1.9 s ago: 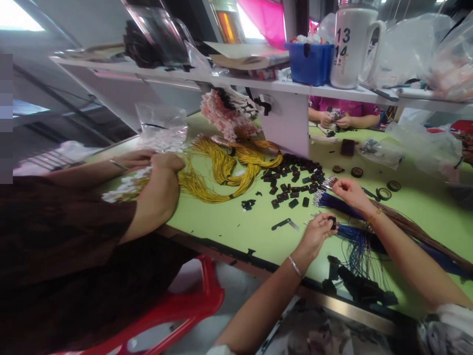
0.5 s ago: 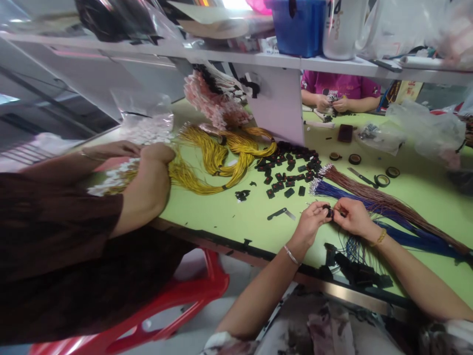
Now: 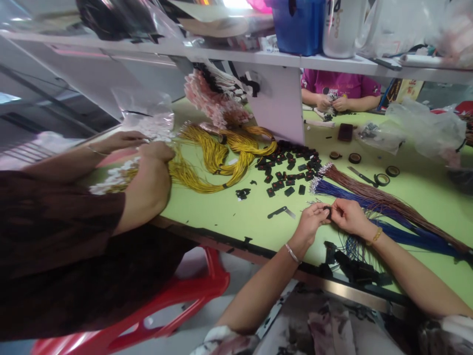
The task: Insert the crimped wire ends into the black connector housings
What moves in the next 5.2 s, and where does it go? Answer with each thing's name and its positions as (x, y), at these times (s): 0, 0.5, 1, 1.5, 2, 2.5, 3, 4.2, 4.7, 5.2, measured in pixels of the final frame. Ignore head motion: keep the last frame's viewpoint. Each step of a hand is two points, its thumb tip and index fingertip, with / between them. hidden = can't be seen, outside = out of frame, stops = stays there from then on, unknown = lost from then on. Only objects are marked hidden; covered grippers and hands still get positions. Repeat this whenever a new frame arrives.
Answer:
black connector housing: (290, 191) (290, 191) (290, 189) (297, 192) (316, 202) (317, 204) (317, 207) (318, 204) (320, 206) (321, 208)
dark blue crimped wire: hidden hidden hidden hidden hidden hidden hidden (357, 202) (357, 222) (357, 225)
left hand: (332, 210)/(329, 207) (380, 280)/(388, 280) (291, 195)/(296, 191) (304, 194)/(303, 190) (317, 205)/(316, 195) (319, 208)/(317, 198) (320, 210)/(318, 200) (320, 204)/(318, 199) (320, 205)/(319, 199) (324, 207)/(320, 202)
right hand: (334, 210)/(337, 215) (332, 214)/(334, 216) (334, 208)/(336, 212) (326, 202)/(327, 205) (327, 206)/(329, 210) (325, 207)/(328, 212) (323, 211)/(325, 216) (324, 187)/(325, 190) (330, 208)/(332, 212) (327, 210)/(330, 214)

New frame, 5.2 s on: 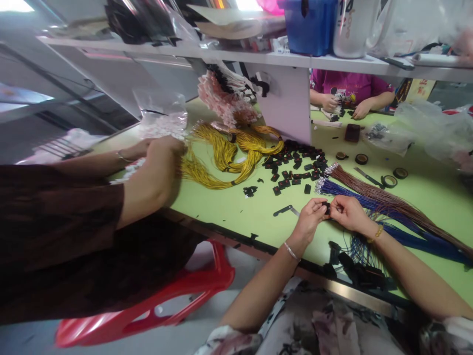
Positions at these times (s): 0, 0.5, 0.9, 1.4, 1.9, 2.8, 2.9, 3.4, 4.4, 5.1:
black connector housing: (307, 188) (307, 188) (307, 188) (307, 188) (307, 188) (307, 188) (307, 188) (307, 188) (307, 188) (314, 197)
brown crimped wire: hidden hidden (379, 192) (374, 188) (367, 223) (366, 230) (366, 230) (364, 230) hidden hidden
left hand: (329, 207)/(326, 202) (329, 206)/(325, 203) (329, 206)/(326, 203) (330, 207)/(327, 203) (329, 207)/(327, 203) (331, 209)/(328, 204) (331, 209)/(328, 204) (331, 210)/(328, 205) (345, 229)/(357, 227) (316, 193)/(317, 190)
right hand: (333, 210)/(335, 214) (332, 207)/(333, 212) (349, 172)/(349, 174) (335, 173)/(337, 176) (337, 205)/(339, 210) (336, 210)/(338, 215) (335, 209)/(338, 215) (335, 210)/(338, 216) (334, 208)/(336, 212) (329, 205)/(329, 208)

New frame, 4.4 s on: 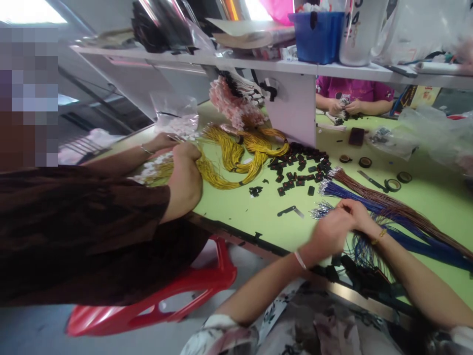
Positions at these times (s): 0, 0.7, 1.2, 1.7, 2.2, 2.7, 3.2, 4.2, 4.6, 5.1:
black connector housing: (311, 190) (318, 198) (324, 205) (324, 206) (325, 209) (325, 211) (329, 208) stops
dark blue crimped wire: hidden hidden hidden hidden hidden hidden (371, 207) (375, 200) (367, 222) (366, 226)
left hand: (348, 231)/(359, 228) (319, 195)/(320, 192) (325, 202)/(327, 199) (325, 203)/(326, 200) (328, 205)/(328, 203) (328, 205)/(329, 205) (333, 205)/(333, 202) (332, 207)/(332, 203) (329, 206)/(328, 202) (328, 206)/(328, 202)
right hand: (337, 210)/(339, 214) (331, 207)/(332, 209) (334, 211)/(337, 216) (335, 212)/(337, 217) (332, 213)/(335, 218) (332, 208)/(333, 214) (344, 186)/(345, 189) (346, 180)/(347, 184) (338, 207)/(339, 210) (337, 210)/(341, 214)

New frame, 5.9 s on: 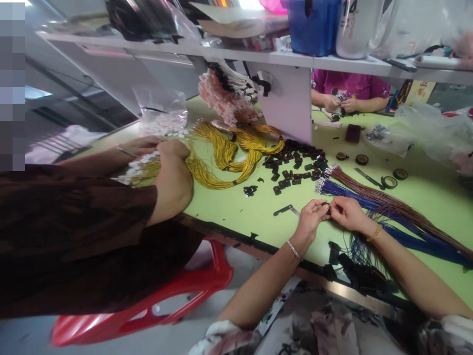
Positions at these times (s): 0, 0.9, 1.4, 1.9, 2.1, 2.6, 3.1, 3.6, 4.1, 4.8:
black connector housing: (277, 190) (277, 190) (277, 190) (277, 190) (277, 190) (277, 190) (277, 190) (277, 190) (279, 190) (323, 202)
brown crimped wire: hidden (368, 196) (369, 221) (369, 223) (369, 222) (368, 225) hidden hidden hidden hidden
left hand: (331, 206)/(326, 203) (334, 203)/(331, 201) (332, 202)/(331, 199) (331, 203)/(330, 200) (331, 203)/(330, 200) (335, 206)/(331, 202) (353, 232)/(358, 225) (339, 226)/(345, 222) (284, 193)/(284, 187) (324, 206)/(324, 196)
right hand: (333, 206)/(335, 211) (333, 180)/(333, 183) (340, 205)/(342, 208) (340, 206)/(341, 209) (340, 207)/(341, 209) (338, 208)/(340, 211) (341, 197)/(343, 204) (336, 211)/(340, 214) (333, 204)/(334, 206) (333, 211)/(334, 213)

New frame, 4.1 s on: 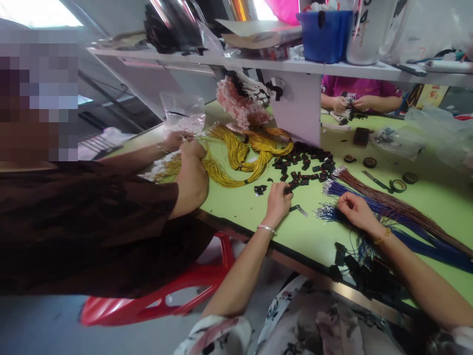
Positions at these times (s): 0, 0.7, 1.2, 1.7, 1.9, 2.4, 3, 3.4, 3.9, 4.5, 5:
black connector housing: (287, 190) (330, 204) (331, 206) (332, 208) (332, 209) (333, 206) (333, 205) (333, 206) (334, 208) (334, 209) (340, 207)
blue crimped wire: (367, 222) (368, 229) (368, 230) (367, 231) (367, 232) (364, 223) hidden hidden hidden hidden (367, 224)
dark blue crimped wire: hidden hidden hidden hidden hidden (378, 207) (373, 218) (372, 226) (370, 229) (369, 231) (367, 222)
left hand: (292, 194)/(292, 188) (330, 207)/(331, 198) (331, 209)/(331, 200) (336, 211)/(334, 202) (335, 211)/(333, 203) (339, 208)/(337, 202) (334, 205)/(333, 199) (333, 205)/(333, 200) (335, 206)/(333, 202) (335, 206)/(332, 205) (344, 203)/(341, 201)
right hand: (339, 206)/(341, 208) (340, 212)/(341, 215) (340, 213)/(341, 216) (337, 212)/(339, 216) (336, 213)/(338, 218) (351, 186)/(352, 189) (341, 202)/(342, 204) (342, 210)/(345, 212) (340, 210)/(342, 214) (338, 213)/(340, 216) (355, 181)/(356, 184)

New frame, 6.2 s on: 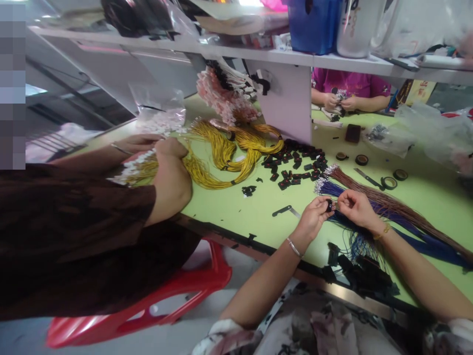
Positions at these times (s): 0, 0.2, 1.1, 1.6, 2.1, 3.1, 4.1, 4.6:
black connector housing: hidden hidden (283, 185) (283, 185) (282, 185) (319, 202) (319, 207) (316, 208)
blue crimped wire: hidden hidden hidden hidden (363, 225) (359, 223) (357, 229) (350, 223)
left hand: (330, 203)/(330, 200) (330, 203)/(330, 201) (333, 206)/(330, 204) (384, 295)/(393, 288) (286, 186)/(290, 184) (320, 204)/(318, 196) (323, 208)/(320, 202) (321, 208)/(319, 203)
right hand: (339, 205)/(341, 207) (339, 206)/(341, 208) (337, 209)/(339, 213) (338, 204)/(336, 206) (338, 210)/(340, 214) (331, 208)/(333, 213) (327, 211)/(328, 217) (333, 196)/(334, 198)

